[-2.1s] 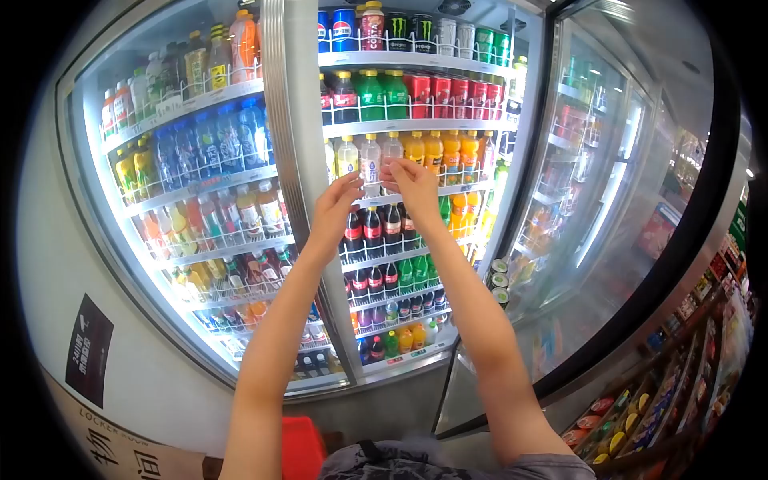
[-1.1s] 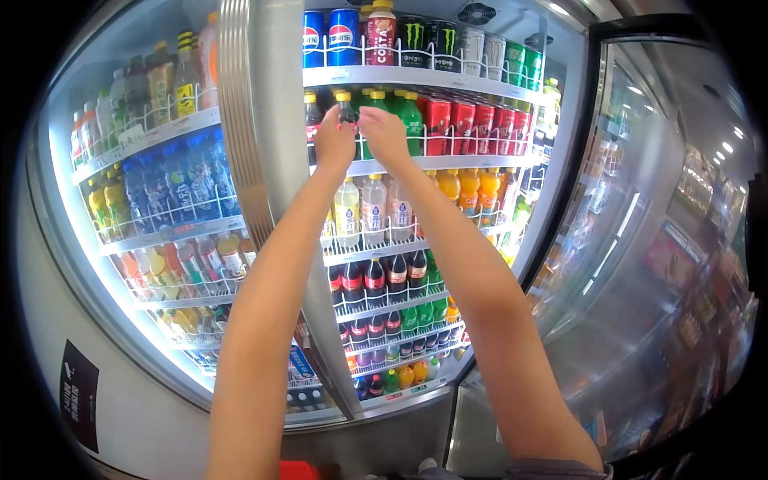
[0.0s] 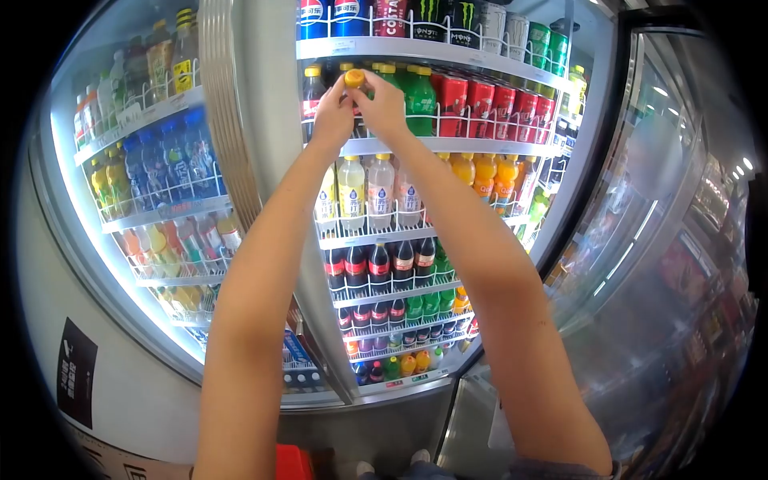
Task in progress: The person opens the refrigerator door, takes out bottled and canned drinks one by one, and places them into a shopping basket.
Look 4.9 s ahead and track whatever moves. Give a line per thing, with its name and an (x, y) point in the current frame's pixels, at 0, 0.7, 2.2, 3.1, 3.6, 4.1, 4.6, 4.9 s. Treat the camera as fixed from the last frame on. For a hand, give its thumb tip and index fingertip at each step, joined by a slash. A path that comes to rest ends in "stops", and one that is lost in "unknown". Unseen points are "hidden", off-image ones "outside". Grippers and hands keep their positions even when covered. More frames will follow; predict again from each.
small cola bottle with yellow cap: (356, 102) (379, 171) (255, 464) outside outside outside outside outside
left hand: (351, 97)/(351, 78) (387, 191)/(371, 139) outside/(226, 474) outside outside outside (221, 466)/(221, 460) (233, 427)/(233, 418)
right hand: (350, 92)/(357, 76) (376, 159)/(384, 136) outside/(236, 476) outside outside outside (231, 459)/(231, 453) (244, 426)/(243, 419)

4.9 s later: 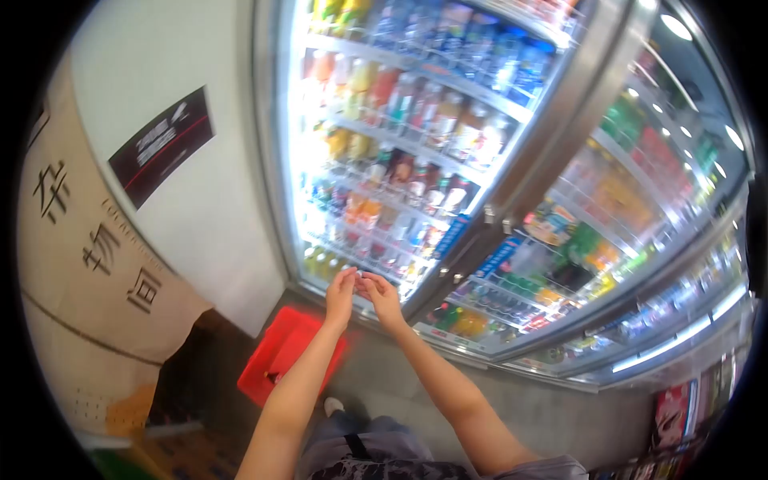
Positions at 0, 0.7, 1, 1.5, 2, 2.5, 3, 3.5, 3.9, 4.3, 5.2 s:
glass refrigerator door: (582, 228) (582, 228) (582, 228) (591, 218) (585, 224) (581, 229) (606, 259) (684, 347) stops
left hand: (351, 277)/(354, 270) (482, 264)/(482, 255) (476, 237)/(477, 228) (458, 245)/(464, 239) (462, 239)/(467, 233) (500, 209)/(498, 200) (543, 256)/(546, 260) (580, 377)/(575, 385) (612, 261)/(613, 253) (629, 169)/(628, 154) (624, 115)/(617, 102)
right hand: (367, 282)/(363, 276) (517, 256)/(516, 247) (513, 238)/(510, 235) (512, 231)/(498, 242) (511, 233)/(498, 242) (514, 252)/(502, 263) (568, 317)/(566, 309) (625, 309)/(625, 289) (657, 279)/(652, 263) (659, 189)/(656, 182) (633, 129)/(636, 123)

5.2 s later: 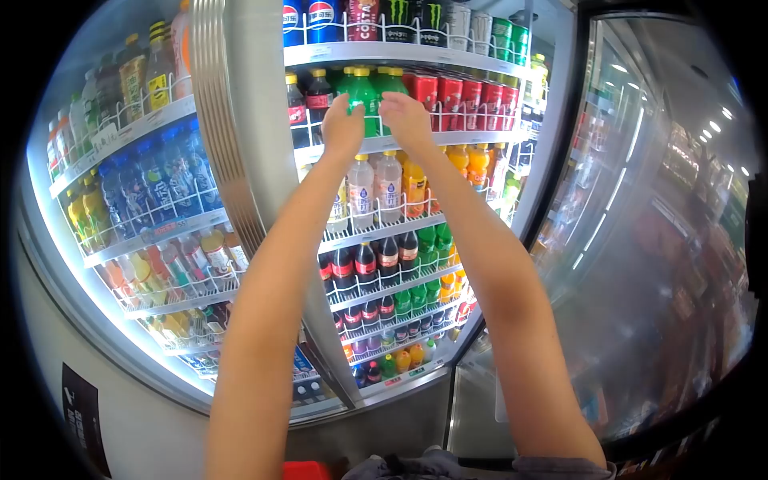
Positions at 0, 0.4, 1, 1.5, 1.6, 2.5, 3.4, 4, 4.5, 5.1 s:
green Sprite bottle with yellow cap: (362, 103) (360, 101) (369, 94) (384, 152) (384, 179) (290, 343) outside outside outside outside
left hand: (359, 105)/(346, 96) (352, 97)/(338, 92) (363, 95)/(351, 80) (364, 144)/(366, 125) (378, 189)/(371, 152) (289, 370)/(261, 313) outside outside outside outside
right hand: (383, 111)/(386, 97) (362, 107)/(380, 79) (364, 104)/(381, 73) (381, 160)/(404, 127) (385, 186)/(407, 150) (307, 379)/(300, 303) outside outside outside outside

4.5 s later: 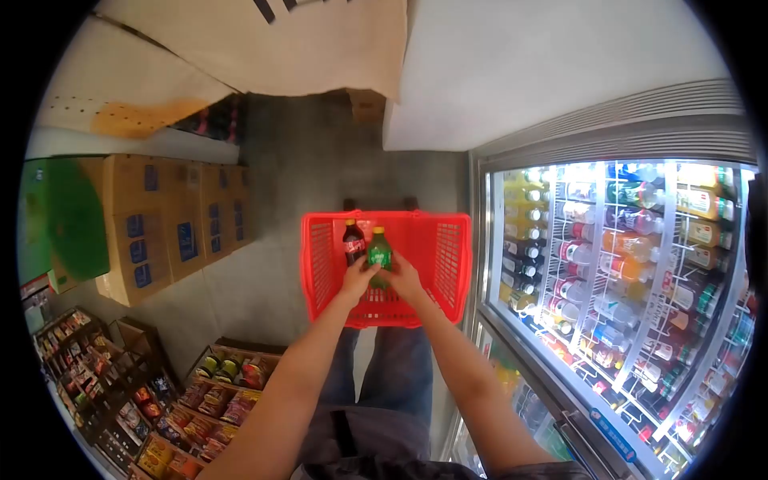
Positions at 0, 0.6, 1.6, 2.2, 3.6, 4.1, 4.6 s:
glass refrigerator door: (528, 420) (528, 420) (528, 420) (528, 420) outside hidden hidden
left hand: (378, 264)/(372, 256) (371, 265)/(367, 255) (584, 423)/(589, 404) outside unknown
right hand: (380, 272)/(389, 250) (379, 262)/(387, 241) (584, 462)/(590, 442) outside unknown

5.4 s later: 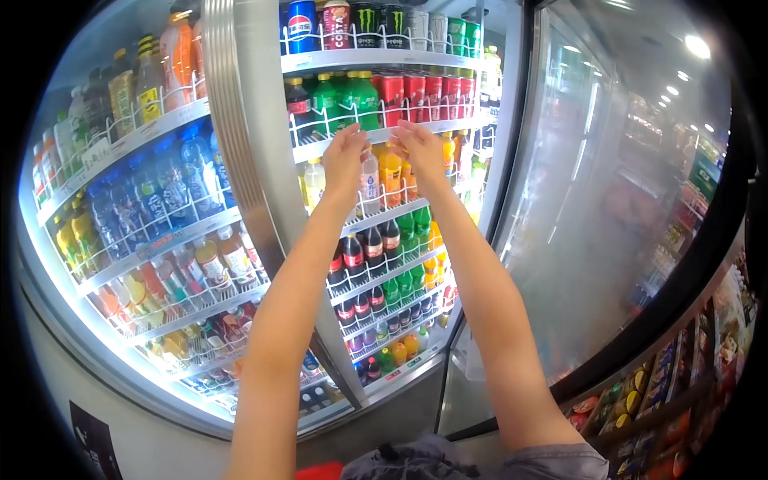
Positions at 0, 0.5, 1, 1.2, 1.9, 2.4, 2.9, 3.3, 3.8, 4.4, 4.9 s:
green Sprite bottle with yellow cap: (365, 100) (365, 100) (366, 99) (367, 101) (380, 100) (410, 145) (367, 211) (267, 353) (204, 429) (213, 479) outside
left hand: (361, 135)/(360, 128) (361, 101)/(356, 94) (365, 93)/(349, 96) (365, 96)/(349, 93) (373, 95)/(366, 88) (402, 155)/(393, 130) (369, 255)/(333, 196) (285, 408)/(234, 365) (220, 467)/(195, 447) outside outside
right hand: (401, 131)/(398, 124) (388, 103)/(387, 100) (373, 105)/(379, 90) (372, 105)/(376, 89) (386, 106)/(397, 81) (419, 162)/(430, 124) (389, 236)/(382, 181) (293, 392)/(272, 333) (230, 467)/(194, 427) outside/(200, 479) outside

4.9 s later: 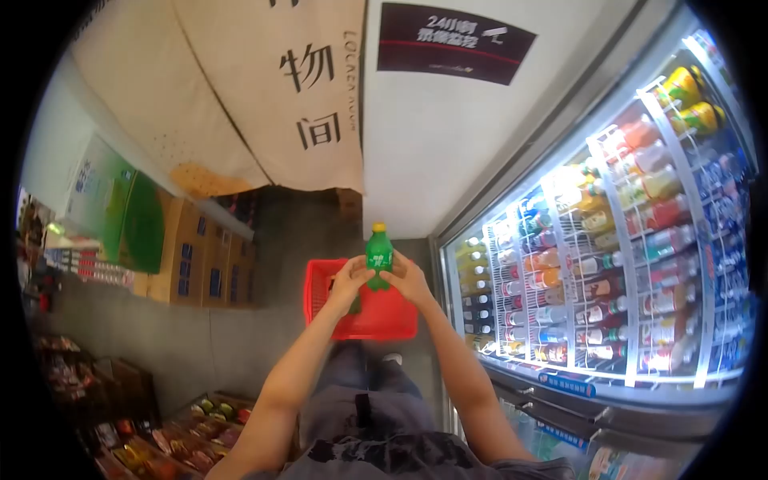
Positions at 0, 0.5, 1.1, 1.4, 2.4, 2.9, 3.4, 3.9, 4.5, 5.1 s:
green Sprite bottle with yellow cap: (379, 257) (371, 303) (368, 304) (368, 304) (359, 292) stops
glass refrigerator door: (582, 456) (582, 456) (582, 456) (582, 456) (582, 456) (582, 456) (582, 456) (582, 456) outside outside
left hand: (372, 272)/(368, 259) (365, 302)/(362, 296) (366, 296)/(361, 292) (366, 304)/(362, 297) (396, 275)/(403, 270) (465, 415)/(476, 410) (543, 456)/(552, 450) (594, 423)/(599, 419) (588, 433)/(591, 431) (603, 457)/(608, 453)
right hand: (383, 275)/(389, 248) (370, 300)/(372, 287) (368, 297)/(374, 284) (369, 299)/(374, 287) (435, 292)/(436, 284) (487, 446)/(496, 432) outside/(547, 474) (591, 448)/(590, 442) (596, 440)/(587, 439) outside/(539, 479)

